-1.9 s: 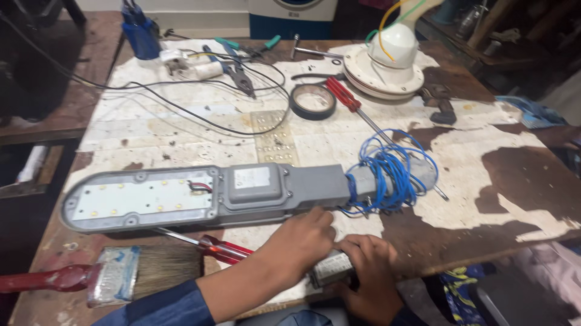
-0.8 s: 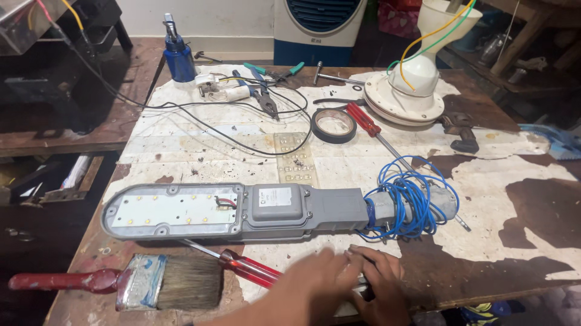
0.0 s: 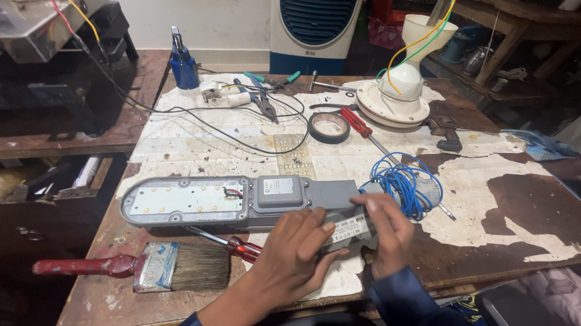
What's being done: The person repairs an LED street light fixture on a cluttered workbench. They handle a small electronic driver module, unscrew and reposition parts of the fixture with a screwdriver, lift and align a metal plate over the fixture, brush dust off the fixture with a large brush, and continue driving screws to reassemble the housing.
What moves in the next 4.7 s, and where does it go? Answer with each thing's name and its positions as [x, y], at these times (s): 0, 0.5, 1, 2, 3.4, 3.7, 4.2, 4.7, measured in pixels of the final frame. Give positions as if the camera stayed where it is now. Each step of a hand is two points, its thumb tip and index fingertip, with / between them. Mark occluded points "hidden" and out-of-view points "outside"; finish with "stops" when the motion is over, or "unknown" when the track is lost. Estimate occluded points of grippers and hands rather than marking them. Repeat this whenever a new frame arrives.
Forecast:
grey LED driver module: [347, 231] [266, 194] [274, 170] [277, 167] [296, 171] stops
left hand: [334, 257]/[327, 224] [275, 207]/[232, 180] [255, 161]/[247, 162] [251, 166]/[239, 156] [319, 234]/[305, 228] [318, 225]/[305, 206] [308, 213]/[303, 183] [264, 202]/[226, 184]
right hand: [374, 206]/[356, 203] [289, 170]/[286, 160] [288, 183]/[302, 155] [298, 175]/[307, 154] [299, 191]/[316, 158] stops

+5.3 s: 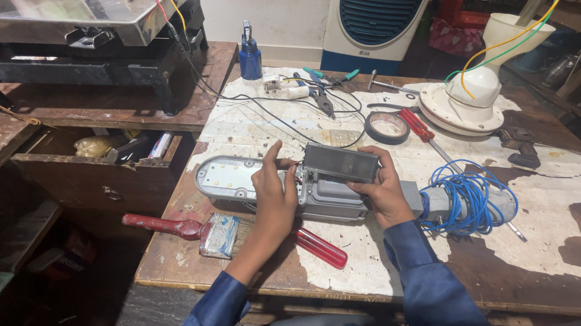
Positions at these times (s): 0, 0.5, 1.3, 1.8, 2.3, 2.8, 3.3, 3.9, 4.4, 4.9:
grey LED driver module: [340, 164] [352, 163] [343, 177] [335, 174] [352, 170] [346, 158] [343, 144] [309, 153] [290, 147] [267, 130]
left hand: [293, 172]/[278, 144] [305, 152]/[294, 127] [309, 189]/[319, 146] [293, 173]/[302, 149] [325, 167]/[323, 136] [353, 164]/[315, 113] [352, 159]/[300, 108] [299, 139]/[279, 142] [285, 129]/[254, 138] [264, 109]/[225, 109]
right hand: [348, 187]/[361, 151] [355, 189]/[371, 150] [352, 183]/[359, 150] [342, 194]/[347, 163] [354, 194]/[353, 150] [354, 188]/[353, 155] [343, 174]/[344, 157] [369, 161]/[336, 170] [358, 167]/[335, 174] [354, 161]/[334, 169]

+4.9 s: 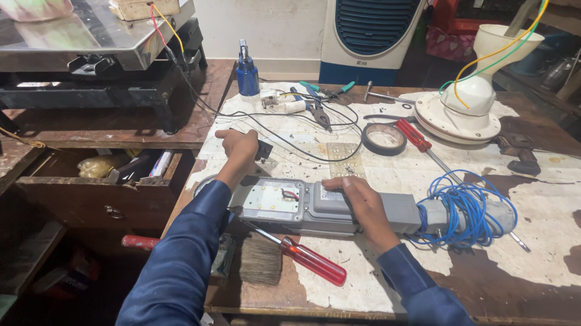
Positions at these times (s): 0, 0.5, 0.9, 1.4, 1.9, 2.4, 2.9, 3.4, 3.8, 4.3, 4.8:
grey LED driver module: [261, 149] [271, 147] [276, 156] [271, 144] stops
large red-handled screwdriver: [299, 253] [299, 253] [299, 253] [299, 253] [299, 253] [326, 266] [293, 215] [187, 127] [167, 122] [163, 122] [159, 119]
left hand: [257, 129]/[219, 131] [272, 123]/[243, 114] [282, 128]/[257, 113] [228, 154]/[212, 147] [195, 230]/[177, 217] [313, 278]/[321, 257] [276, 236]/[278, 200] [188, 138]/[148, 103] [169, 127]/[133, 96] [166, 127]/[130, 96] [163, 123]/[127, 93]
right hand: [347, 180]/[328, 187] [342, 175]/[326, 185] [325, 181]/[319, 181] [301, 192]/[299, 184] [280, 198]/[299, 184] [287, 197]/[297, 182] [298, 197]/[292, 180] [289, 215]/[292, 181] [289, 214]/[294, 160] [284, 214]/[295, 162] [284, 213]/[294, 169]

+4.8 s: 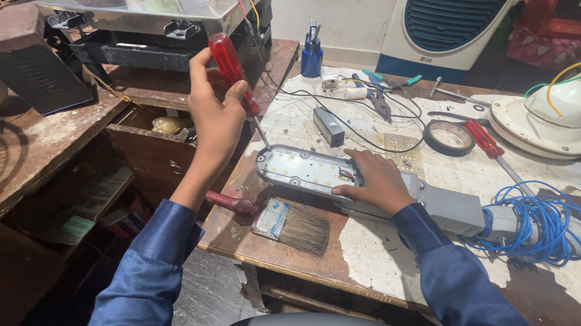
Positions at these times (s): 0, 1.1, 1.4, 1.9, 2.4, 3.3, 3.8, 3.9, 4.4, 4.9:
large red-handled screwdriver: [235, 81] [290, 119] [262, 84] [257, 82] [255, 79] [278, 69] [264, 86] [267, 86] [254, 81] [272, 92]
left hand: [242, 84]/[218, 50] [278, 128]/[279, 86] [272, 86]/[242, 40] [279, 88]/[278, 70] [280, 70]/[268, 85] [293, 64]/[266, 46] [287, 100]/[237, 41] [296, 96]/[250, 37] [273, 115]/[245, 57] [290, 118]/[255, 72]
right hand: [333, 194]/[349, 153] [334, 194]/[343, 167] [333, 194]/[343, 166] [341, 197]/[340, 148] [345, 207]/[343, 148] [345, 206]/[349, 158] stops

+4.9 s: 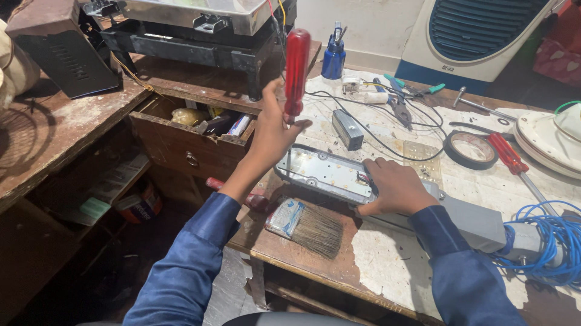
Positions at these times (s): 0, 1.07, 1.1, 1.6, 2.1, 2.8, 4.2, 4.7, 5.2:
large red-handled screwdriver: [294, 93] [287, 90] [287, 90] [286, 89] [287, 93] [279, 102] [294, 95] [289, 92] [300, 92]
left hand: [311, 121]/[280, 73] [298, 118]/[291, 86] [296, 118]/[291, 87] [302, 121]/[286, 93] [297, 115]/[287, 96] [302, 118]/[286, 103] [297, 120]/[284, 93] [296, 124]/[288, 100] [306, 120]/[292, 93]

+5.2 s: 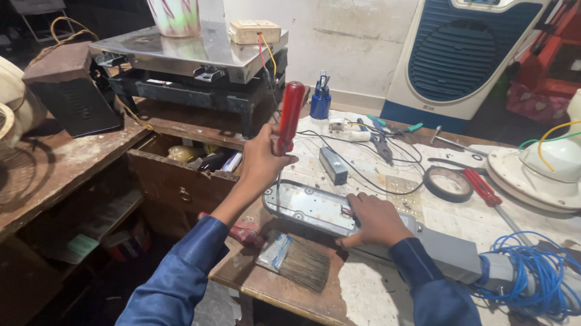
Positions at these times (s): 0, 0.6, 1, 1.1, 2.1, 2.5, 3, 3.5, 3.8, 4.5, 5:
large red-handled screwdriver: [287, 136] [288, 135] [283, 129] [286, 129] [295, 174] stops
left hand: [294, 159]/[281, 136] [291, 155]/[285, 135] [287, 146]/[281, 132] [285, 146]/[282, 131] [271, 181]/[274, 169] [274, 183]/[286, 170] [274, 194]/[284, 177] [271, 189]/[283, 176] [275, 187]/[289, 167] [272, 203]/[288, 182] [268, 208]/[289, 192]

